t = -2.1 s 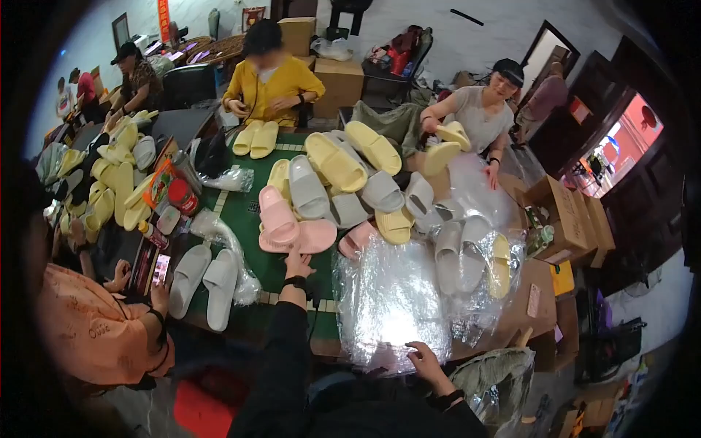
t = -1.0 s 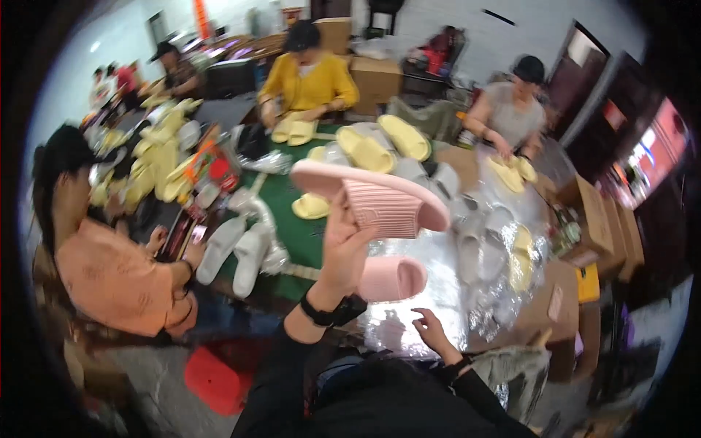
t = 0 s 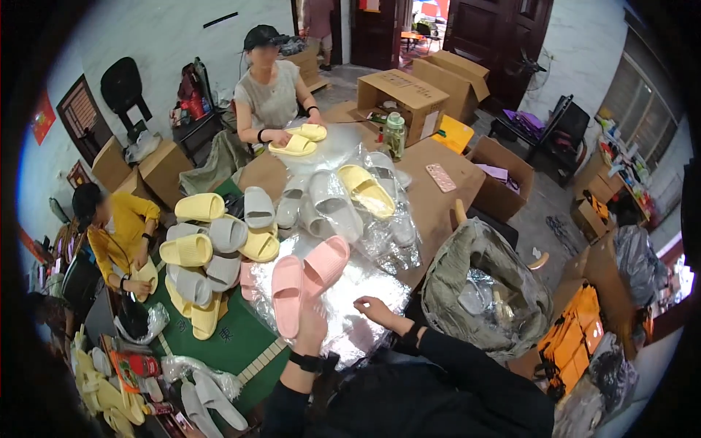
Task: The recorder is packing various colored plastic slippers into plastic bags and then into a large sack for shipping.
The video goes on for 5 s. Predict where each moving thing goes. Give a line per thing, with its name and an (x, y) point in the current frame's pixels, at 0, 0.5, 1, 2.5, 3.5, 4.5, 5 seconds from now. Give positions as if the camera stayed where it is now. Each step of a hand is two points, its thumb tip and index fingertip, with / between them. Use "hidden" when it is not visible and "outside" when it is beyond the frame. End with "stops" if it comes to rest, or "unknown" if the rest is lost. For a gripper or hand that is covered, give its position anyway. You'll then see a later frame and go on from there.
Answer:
bagged yellow and grey slippers: (348, 198) (346, 201) (355, 206) (438, 218) (498, 298) (487, 306) (487, 306)
large grey-green woven sack: (486, 290) (486, 290) (486, 290) (486, 290) (502, 301) (476, 319) (487, 297)
left hand: (309, 300)/(316, 296) (338, 317)/(345, 324) (339, 317)/(342, 323) (355, 335)/(355, 325) (439, 325)/(437, 324) (435, 340)/(434, 336) (449, 333)/(446, 328)
right hand: (354, 305)/(354, 304) (369, 212)/(372, 210) (394, 199)/(403, 199) (483, 213)/(475, 206) (464, 298)/(465, 295) (512, 346)/(515, 349) (553, 320)/(556, 328)

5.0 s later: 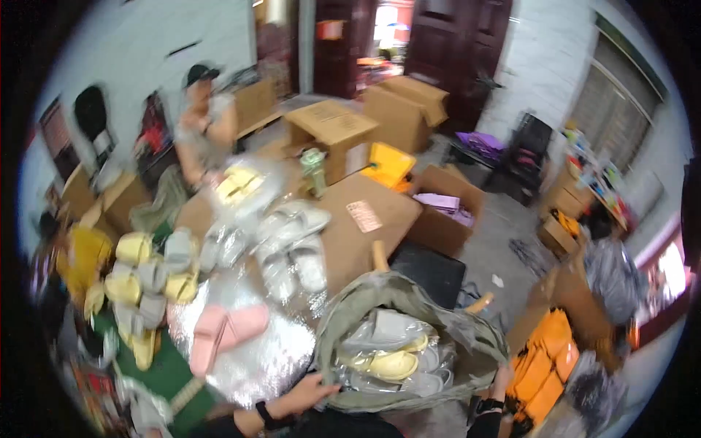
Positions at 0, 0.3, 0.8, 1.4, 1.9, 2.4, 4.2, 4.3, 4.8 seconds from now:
bundle of bagged grey slippers: (292, 250) (292, 250) (292, 250) (283, 252) (288, 256) (286, 238) (445, 363) (448, 372) (438, 356)
bagged pair of grey slippers: (223, 246) (223, 246) (223, 246) (223, 246) (228, 242) (225, 232) (410, 306) (407, 322) (387, 349)
left hand: (339, 389)/(340, 383) (360, 378)/(365, 366) (327, 398)/(341, 384) (216, 293)/(222, 289) (230, 264)/(235, 269) (219, 213)/(222, 209) (342, 328)/(344, 321) (346, 320)/(348, 310) (361, 358)/(355, 332)
right hand: (500, 361)/(504, 369) (487, 336)/(496, 333) (269, 284)/(278, 252) (285, 242)/(289, 243) (317, 275)/(315, 274) (319, 233)/(317, 225) (410, 386)/(419, 379) (397, 389)/(405, 383) (353, 372)/(355, 361)

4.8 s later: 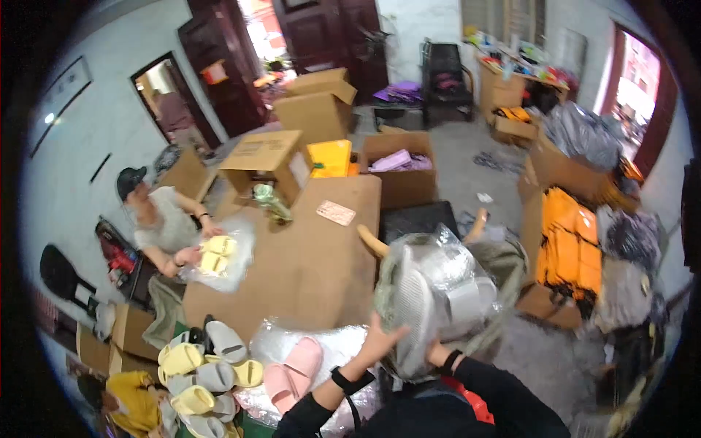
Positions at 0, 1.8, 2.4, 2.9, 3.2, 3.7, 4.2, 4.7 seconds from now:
bundle of bagged grey slippers: (462, 287) (424, 302) stops
bagged pair of grey slippers: (414, 309) (360, 291) (363, 303) (366, 309) (369, 318) (369, 318) (369, 318) hidden
large grey-green woven sack: (449, 301) (421, 304) (419, 307) (411, 305) (404, 311) (407, 315) (423, 294) (410, 296)
left hand: (399, 331)/(380, 314) (326, 303)/(330, 308) (332, 304)/(337, 299) (305, 312)/(312, 309) (300, 317)/(306, 313) (307, 327)/(306, 327) (333, 288)/(327, 287) (338, 298)/(327, 296)
right hand: (405, 348)/(399, 338) (358, 328)/(346, 304) (347, 331)/(343, 318) (338, 334)/(329, 317) (456, 271)/(470, 259) (505, 285)/(506, 288) (534, 255)/(535, 249) (474, 271)/(478, 259)

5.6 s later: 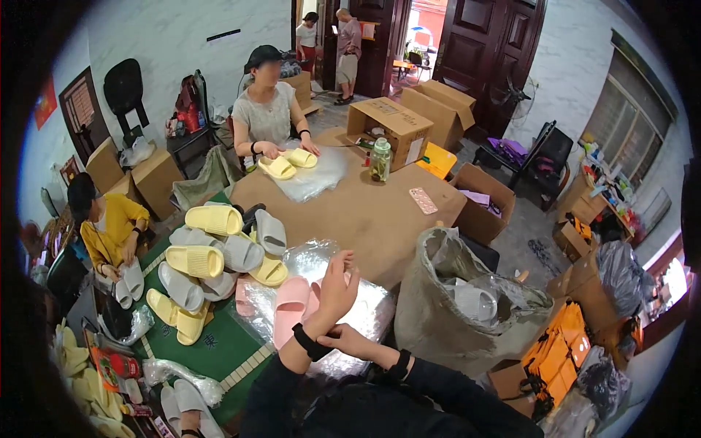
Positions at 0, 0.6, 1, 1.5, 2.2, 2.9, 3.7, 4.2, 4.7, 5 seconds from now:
pink slipper: (290, 311) (290, 311) (290, 311) (290, 311) (290, 311) (290, 311) (300, 318) (322, 306) (365, 346) (378, 369)
pink slipper: (314, 298) (314, 298) (314, 298) (314, 298) (327, 294) (334, 291) (333, 304) (351, 290) (379, 327) (363, 344)
left hand: (356, 271)/(351, 255) (296, 289)/(298, 286) (320, 283)/(341, 289) (347, 301)/(348, 297) (339, 356)/(333, 348) (333, 363)/(326, 352) (332, 362)/(327, 352) (334, 361)/(331, 349) (326, 343)/(324, 341) (324, 345)/(320, 346)
right hand: (316, 339)/(314, 337) (290, 320)/(287, 319) (285, 229)/(271, 230) (260, 271)/(258, 265) (320, 308)/(318, 291) (328, 286)/(328, 283) (313, 324)/(310, 309) (327, 302)/(327, 300) (387, 340)/(375, 336) (397, 358)/(382, 356)

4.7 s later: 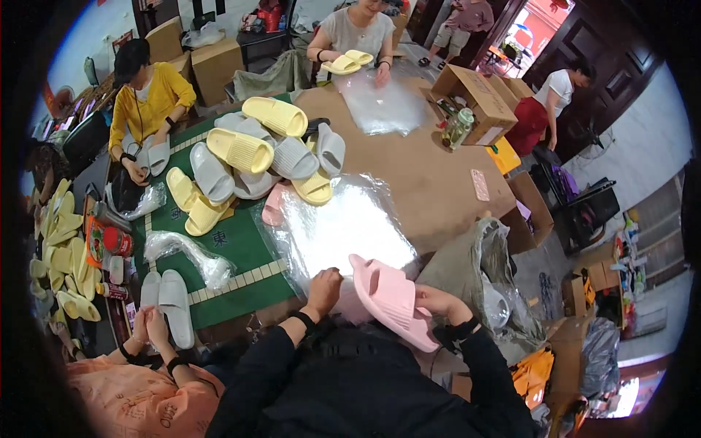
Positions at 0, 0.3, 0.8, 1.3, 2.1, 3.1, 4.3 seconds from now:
pink slipper: (392, 302) (399, 331) (395, 327) (395, 323) (393, 320) (390, 297) (380, 230)
pink slipper: (403, 287) (381, 298) (378, 296) (379, 295) (377, 295) (409, 276) (410, 224)
clear plastic bag: (345, 241) (345, 241) (345, 241) (345, 241) (351, 237) (359, 242) (389, 247)
left hand: (341, 282)/(341, 279) (337, 283)/(333, 282) (339, 296)/(337, 286) (327, 291)/(327, 287) (336, 293)/(338, 284) (360, 272)/(365, 264) (372, 278)/(373, 264)
right hand: (407, 303)/(396, 295) (408, 326)/(394, 318) (403, 323)/(391, 317) (400, 323)/(397, 323) (398, 320)/(398, 321) (398, 291)/(395, 289) (388, 225)/(393, 226)

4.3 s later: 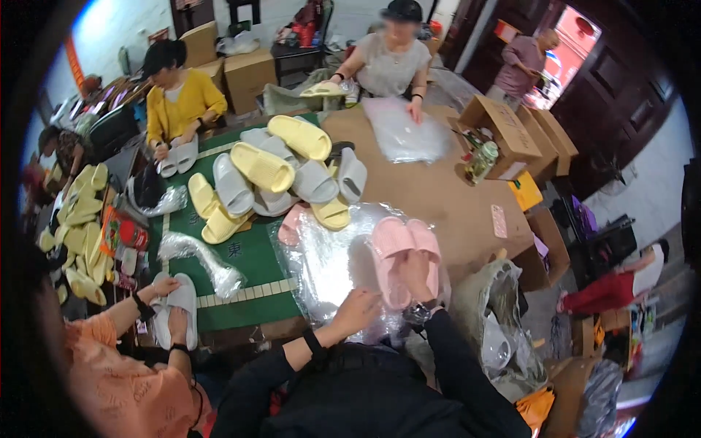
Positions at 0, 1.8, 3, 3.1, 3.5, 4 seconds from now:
pink slipper: (393, 261) (404, 233) stops
pink slipper: (424, 257) (428, 233) stops
clear plastic bag: (400, 279) (418, 239) stops
left hand: (378, 309)/(380, 296) (303, 290)/(304, 289) (326, 313)/(327, 290) (325, 312)/(327, 290) (321, 295)/(321, 281) (324, 238)/(320, 215)
right hand: (401, 257)/(406, 259) (356, 298)/(369, 267) (339, 296)/(338, 287) (339, 296)/(337, 285) (323, 301)/(335, 282) (322, 293)/(344, 284)

